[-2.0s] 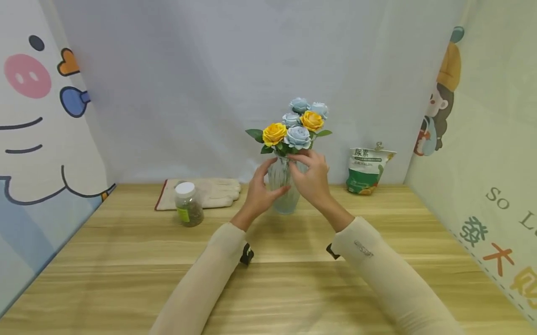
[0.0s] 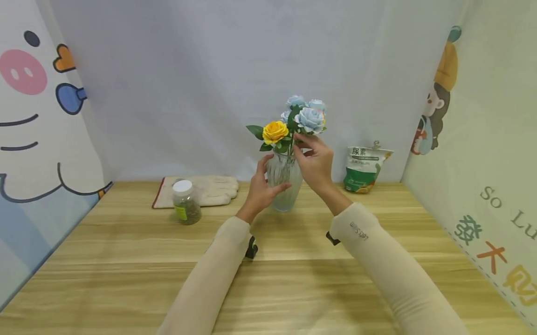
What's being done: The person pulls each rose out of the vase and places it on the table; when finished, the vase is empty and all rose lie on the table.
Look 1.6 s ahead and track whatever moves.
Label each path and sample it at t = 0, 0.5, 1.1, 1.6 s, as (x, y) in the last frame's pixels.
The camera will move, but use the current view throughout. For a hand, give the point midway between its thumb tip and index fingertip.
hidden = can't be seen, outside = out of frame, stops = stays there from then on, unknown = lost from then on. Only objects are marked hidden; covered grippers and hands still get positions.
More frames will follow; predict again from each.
light blue rose: (308, 122) (317, 111) (334, 101) (358, 98)
right hand: (290, 142) (295, 132) (306, 123) (321, 120)

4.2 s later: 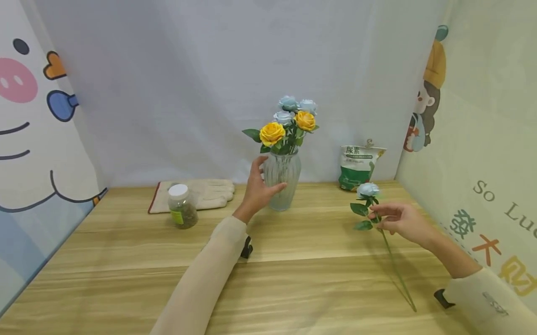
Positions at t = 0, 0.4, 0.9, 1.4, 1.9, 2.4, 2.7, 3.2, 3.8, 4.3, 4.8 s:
right hand: (363, 213) (363, 212) (363, 211) (367, 212) (366, 211) (373, 208) (370, 204) (347, 202) (319, 204) (302, 203) (290, 201)

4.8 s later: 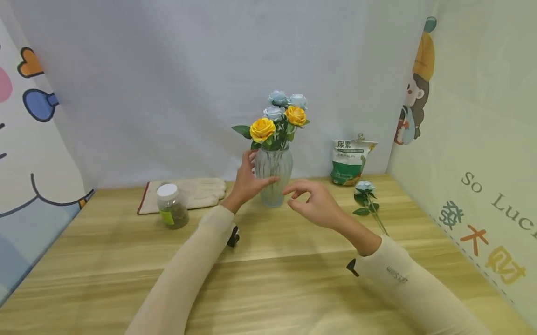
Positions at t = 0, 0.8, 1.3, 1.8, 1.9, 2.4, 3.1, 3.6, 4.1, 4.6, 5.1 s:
yellow rose: (263, 131) (263, 131) (263, 131) (263, 131) (263, 131) (263, 131) (261, 129) (266, 124) (272, 111) (292, 94) (348, 82)
right hand: (282, 197) (274, 192) (275, 184) (274, 166) (275, 161) (263, 153) (261, 152) (264, 148) (268, 137) (280, 119) (315, 109)

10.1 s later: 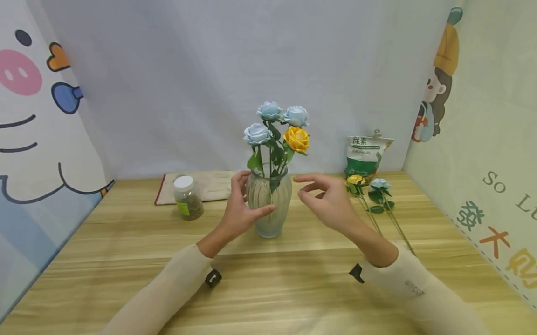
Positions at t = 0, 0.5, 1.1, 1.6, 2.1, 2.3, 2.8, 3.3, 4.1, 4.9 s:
yellow rose: (296, 140) (296, 140) (296, 140) (294, 142) (293, 140) (293, 140) (296, 135) (299, 123) (315, 115) (373, 98)
right hand: (292, 185) (287, 180) (283, 175) (282, 170) (281, 170) (281, 169) (282, 169) (281, 155) (288, 147) (324, 131)

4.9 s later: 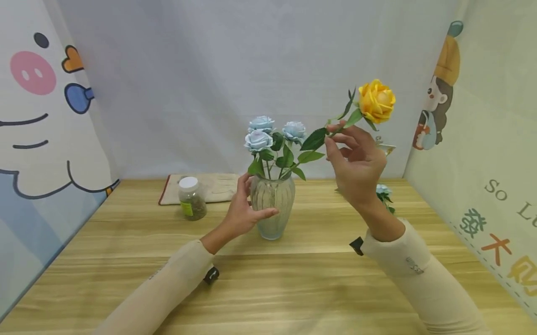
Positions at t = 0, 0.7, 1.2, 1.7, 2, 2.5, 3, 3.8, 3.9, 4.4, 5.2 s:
yellow rose: (374, 103) (448, 93) (415, 118) (361, 152) (351, 163) (342, 173) (339, 182) (332, 193) (331, 193) (330, 193) hidden
right hand: (326, 135) (376, 127) (371, 152) (348, 180) (341, 188) (337, 195) (336, 200) (337, 205) (337, 204) (338, 198) (308, 195)

